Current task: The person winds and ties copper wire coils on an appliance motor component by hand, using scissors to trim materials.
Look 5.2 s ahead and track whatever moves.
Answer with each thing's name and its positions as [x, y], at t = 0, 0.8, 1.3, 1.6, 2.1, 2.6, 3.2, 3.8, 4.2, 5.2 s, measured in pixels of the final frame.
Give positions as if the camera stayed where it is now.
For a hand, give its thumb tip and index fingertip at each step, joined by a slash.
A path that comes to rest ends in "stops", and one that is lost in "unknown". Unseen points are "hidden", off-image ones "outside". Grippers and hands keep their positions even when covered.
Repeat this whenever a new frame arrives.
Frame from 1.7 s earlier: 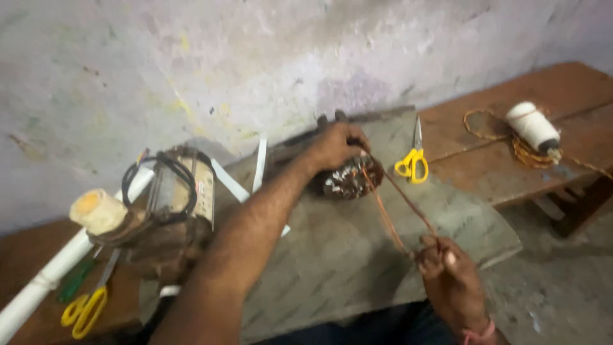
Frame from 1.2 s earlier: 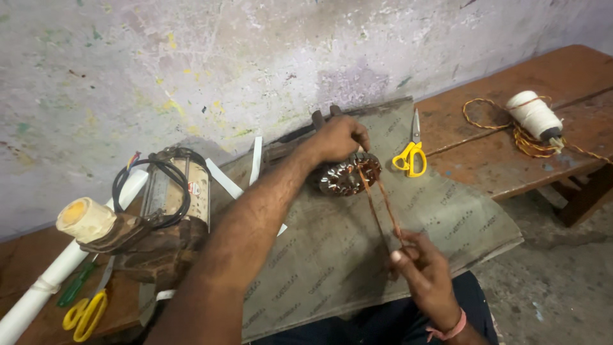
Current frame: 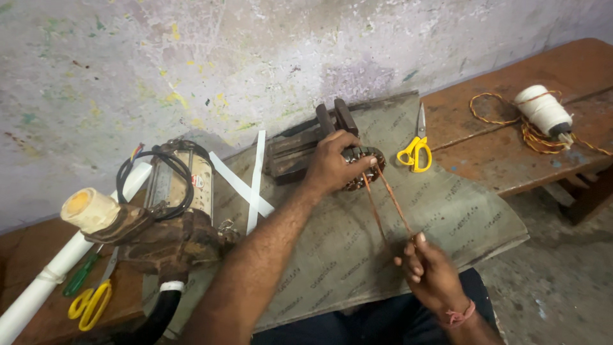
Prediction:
left hand: [372, 161]/[358, 147] [369, 158]/[361, 144] [368, 155]/[360, 146] [367, 155]/[360, 146] [375, 158]/[366, 141] [374, 161]/[368, 145] [346, 132]/[362, 124] [356, 145]/[355, 139] [354, 130]/[349, 125] [369, 143]/[371, 140]
right hand: [424, 235]/[409, 250] [439, 234]/[429, 244] [418, 248]/[404, 246] [417, 246]/[409, 250] [418, 254]/[406, 243] [426, 258]/[417, 252] [428, 252]/[413, 249] [422, 255]/[406, 250] [404, 253]/[388, 247] [400, 254]/[387, 250]

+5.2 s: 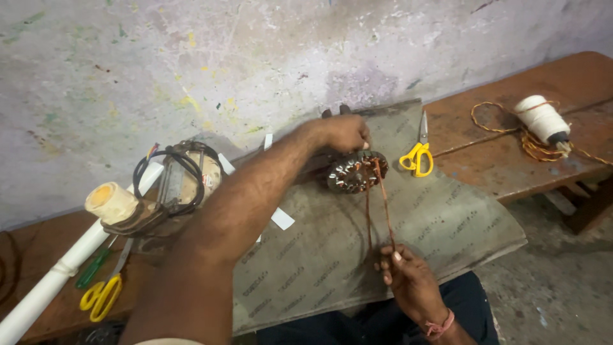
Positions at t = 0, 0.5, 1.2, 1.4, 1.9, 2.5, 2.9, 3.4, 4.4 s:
copper wire coil: [377, 209] [376, 208] [377, 208] [377, 208] [381, 227] [345, 227] [335, 149] [310, 135] [327, 135]
left hand: [366, 147]/[369, 144] [358, 148]/[352, 148] [353, 144]/[350, 146] [355, 138]/[351, 136] [379, 195]/[385, 187] [365, 182]/[374, 178] [360, 166]/[362, 158] [361, 157]/[365, 154] [356, 145]/[356, 142]
right hand: [396, 254]/[384, 251] [396, 255]/[383, 251] [403, 256]/[388, 252] [403, 257]/[388, 251] [409, 261]/[392, 254] [385, 177]/[378, 161] [367, 180]/[374, 163] [362, 182]/[366, 164] [359, 192]/[355, 168]

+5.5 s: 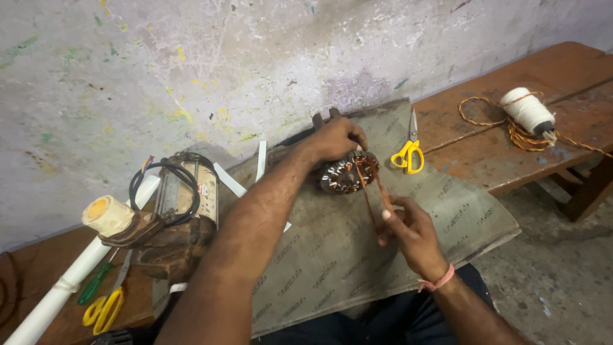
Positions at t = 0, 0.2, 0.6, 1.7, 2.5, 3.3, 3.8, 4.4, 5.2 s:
copper wire coil: [374, 190] [374, 190] [368, 186] [371, 203] [377, 199] [370, 209] [359, 217] [328, 149] [322, 140]
left hand: [356, 151]/[362, 147] [357, 150]/[364, 147] [358, 150]/[362, 145] [370, 160]/[355, 140] [363, 163]/[353, 152] [363, 188]/[368, 183] [365, 188]/[369, 184] [354, 152]/[355, 147] [350, 145]/[349, 142]
right hand: [384, 214]/[380, 202] [380, 212]/[382, 196] [361, 228]/[371, 202] [381, 235]/[376, 220] [410, 233]/[397, 227] [394, 227]/[383, 219] [373, 169]/[366, 159] [360, 173]/[362, 165] [362, 181]/[355, 161]

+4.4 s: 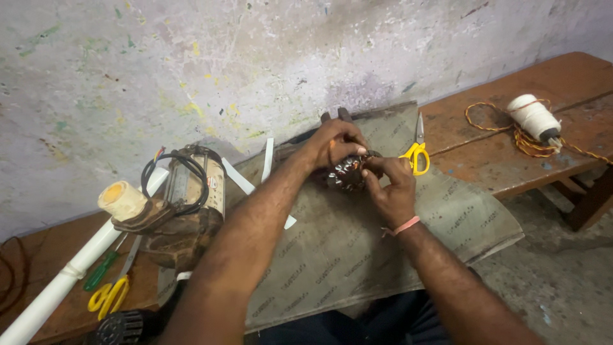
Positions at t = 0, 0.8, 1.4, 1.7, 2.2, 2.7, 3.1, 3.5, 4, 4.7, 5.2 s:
copper wire coil: [334, 148] [328, 139] [367, 173] [374, 179] [370, 177] [364, 180] [361, 192] [376, 200] stops
left hand: [360, 152]/[361, 147] [356, 145]/[355, 142] [357, 143]/[366, 137] [355, 145]/[363, 142] [364, 145]/[372, 144] [365, 148]/[370, 148] [371, 136]/[364, 130] [374, 161]/[358, 148] [373, 162]/[359, 150] [369, 164]/[354, 151] [358, 162]/[353, 148]
right hand: [365, 173]/[368, 164] [367, 181]/[361, 160] [359, 212]/[364, 197] [386, 207]/[384, 198] [388, 170]/[384, 165] [376, 167]/[376, 164] [376, 191]/[378, 189] [390, 203]/[385, 205] [399, 212]/[390, 213] [404, 221]/[394, 210] [400, 224]/[391, 215]

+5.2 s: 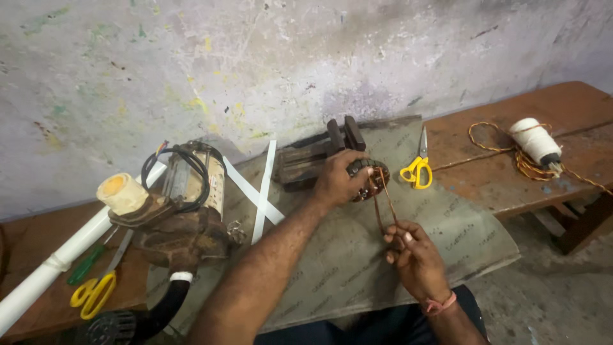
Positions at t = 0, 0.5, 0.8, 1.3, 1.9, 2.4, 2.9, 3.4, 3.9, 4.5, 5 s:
copper wire coil: [384, 205] [384, 204] [386, 226] [382, 216] [371, 203] [353, 155] [354, 158] [360, 167] [384, 180] [374, 181] [368, 185]
left hand: [369, 171]/[365, 157] [370, 168]/[363, 157] [386, 211]/[396, 191] [378, 200]/[380, 198] [372, 184]/[379, 182] [372, 162]/[373, 157] [371, 165]/[371, 159] [368, 162]/[363, 151] [372, 155]/[378, 149] [371, 156]/[382, 156] [371, 158]/[376, 157]
right hand: [407, 236]/[398, 226] [401, 238]/[396, 224] [384, 258]/[395, 223] [389, 248]/[395, 217] [389, 177]/[385, 165] [380, 182]/[379, 173] [374, 189]/[372, 172] [358, 196]/[366, 173] [408, 209]/[393, 196] [384, 172]/[383, 168] [383, 184]/[385, 179]

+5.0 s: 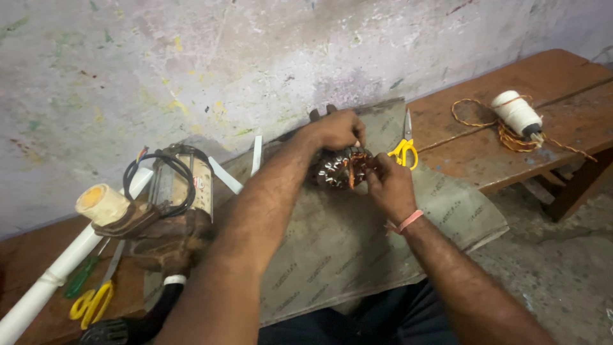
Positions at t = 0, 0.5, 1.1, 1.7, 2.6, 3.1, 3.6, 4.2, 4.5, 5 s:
copper wire coil: [355, 172] [367, 168] [357, 181] [359, 181] [364, 183] [364, 181] [355, 174] [351, 148] [348, 150] [348, 140]
left hand: [357, 145]/[362, 144] [363, 143]/[361, 139] [369, 159]/[366, 134] [370, 162]/[359, 139] [371, 159]/[353, 145] [359, 174]/[361, 165] [357, 172]/[362, 166] [358, 147]/[362, 142] [355, 151]/[359, 145] [348, 140]/[350, 141]
right hand: [369, 170]/[370, 165] [368, 187]/[369, 166] [370, 210]/[357, 196] [351, 212]/[345, 193] [351, 221]/[350, 200] [344, 226]/[352, 199] [373, 171]/[368, 156] [365, 169]/[363, 160] [364, 174]/[357, 158] [354, 173]/[356, 154]

